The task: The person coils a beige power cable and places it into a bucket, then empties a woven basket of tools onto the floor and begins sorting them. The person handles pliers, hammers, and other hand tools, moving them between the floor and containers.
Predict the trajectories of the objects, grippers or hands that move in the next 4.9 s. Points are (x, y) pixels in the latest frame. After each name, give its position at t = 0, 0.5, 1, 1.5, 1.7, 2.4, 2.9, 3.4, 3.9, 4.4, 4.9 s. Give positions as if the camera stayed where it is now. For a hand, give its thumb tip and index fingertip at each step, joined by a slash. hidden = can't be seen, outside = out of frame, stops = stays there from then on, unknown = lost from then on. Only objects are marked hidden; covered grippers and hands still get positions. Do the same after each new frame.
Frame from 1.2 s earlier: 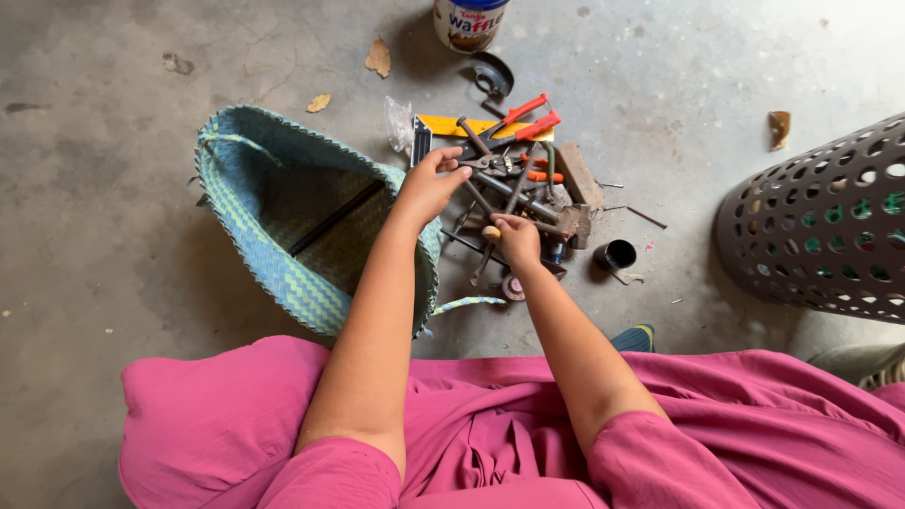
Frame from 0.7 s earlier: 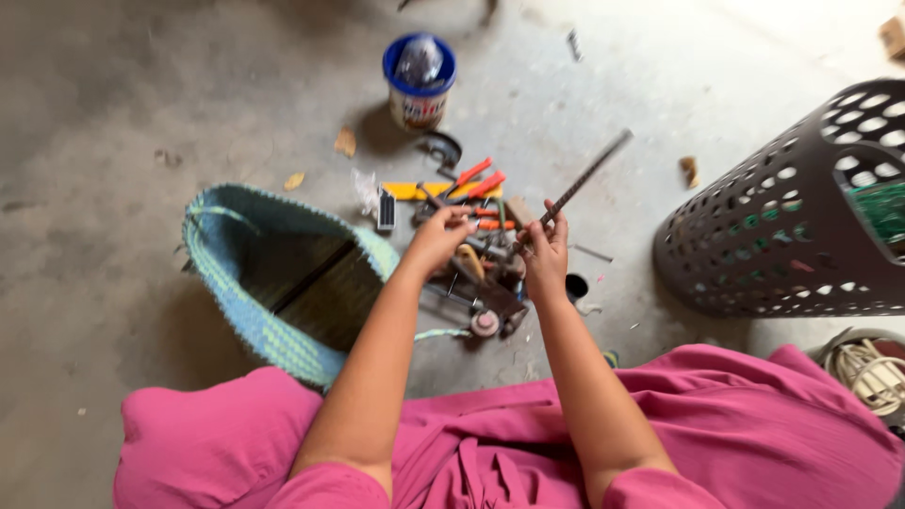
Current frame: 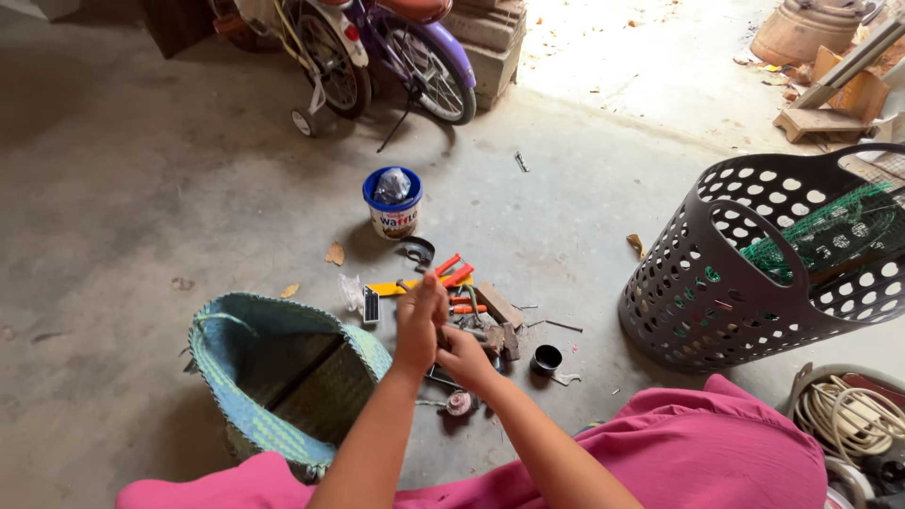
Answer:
long metal rod chisel: (437, 331) (377, 319) (401, 317) (378, 275) (423, 266) (384, 312) (370, 335) (337, 352) (311, 378) (302, 414) (289, 436)
blue-green woven basket: (287, 376) (287, 376) (287, 376) (287, 376) (287, 376) (287, 376) (287, 376) (287, 376) (287, 376) (313, 426) (326, 410)
left hand: (426, 275)/(431, 309) (245, 269)/(277, 293) (330, 263)/(347, 291) (402, 271)/(417, 277) (446, 288)/(439, 285) (436, 298)/(431, 279) (276, 277)/(299, 291) (285, 279)/(292, 313) (211, 347)/(210, 347) (223, 461)/(211, 449) (212, 499)/(211, 459)
right hand: (432, 346)/(431, 342) (452, 347)/(455, 349) (409, 345)/(413, 317) (433, 327)/(434, 351) (450, 322)/(451, 349) (428, 358)/(429, 361) (423, 363)/(427, 375) (332, 350)/(327, 357) (305, 386)/(307, 376) (311, 412)/(291, 411) (300, 438)/(283, 431)

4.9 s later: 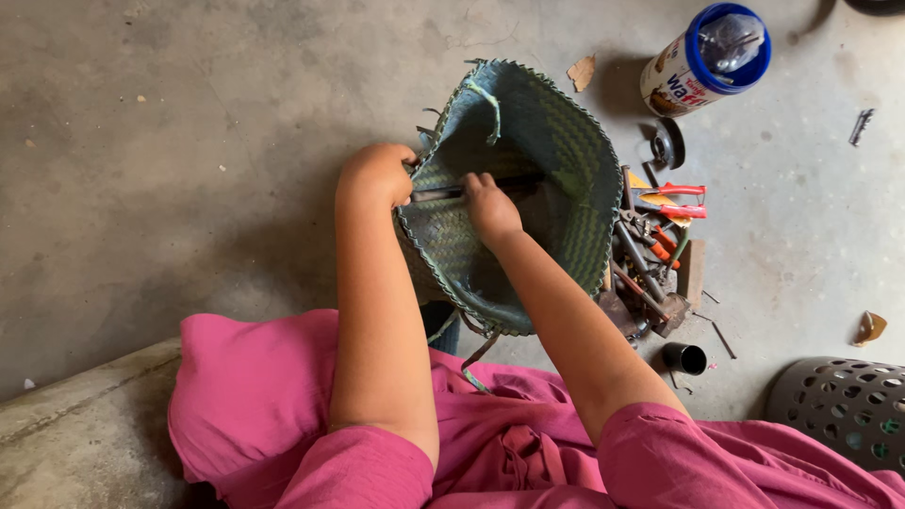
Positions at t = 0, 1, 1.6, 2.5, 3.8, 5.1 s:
blue-green woven basket: (512, 198) (506, 165) stops
short rusty flat chisel: (646, 244) (646, 244) (646, 244) (646, 244) (653, 238) (652, 185)
left hand: (398, 200)/(412, 160) (652, 201)/(657, 165) (670, 235)/(675, 209) (645, 232)/(647, 208) (643, 256)/(650, 218) (644, 185)/(641, 198)
right hand: (474, 200)/(465, 181) (659, 232)/(658, 229) (591, 302)/(600, 294) (615, 261)/(635, 251) (674, 238)/(675, 226) (654, 256)/(650, 250)

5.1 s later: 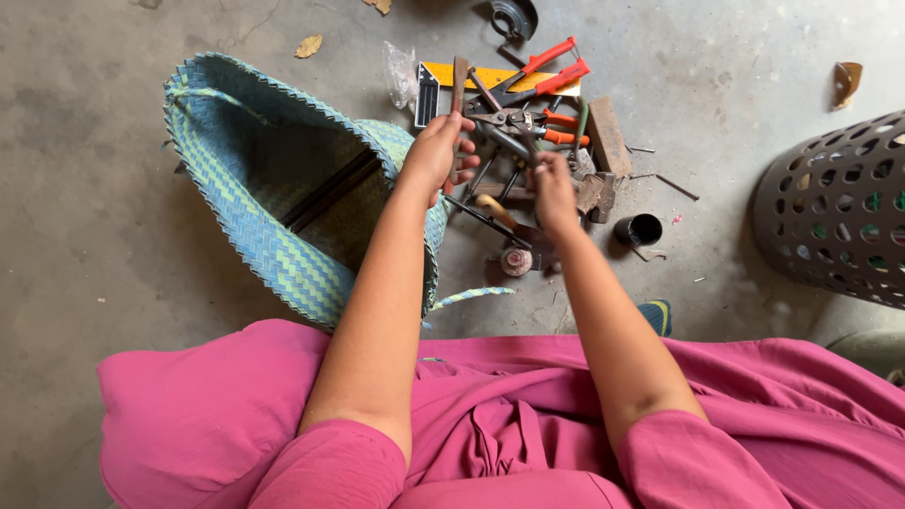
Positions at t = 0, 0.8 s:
short rusty flat chisel: (455, 120) (574, 234)
left hand: (456, 119)/(469, 130) (569, 144)/(575, 159)
right hand: (540, 166)/(534, 161) (613, 178)/(620, 135)

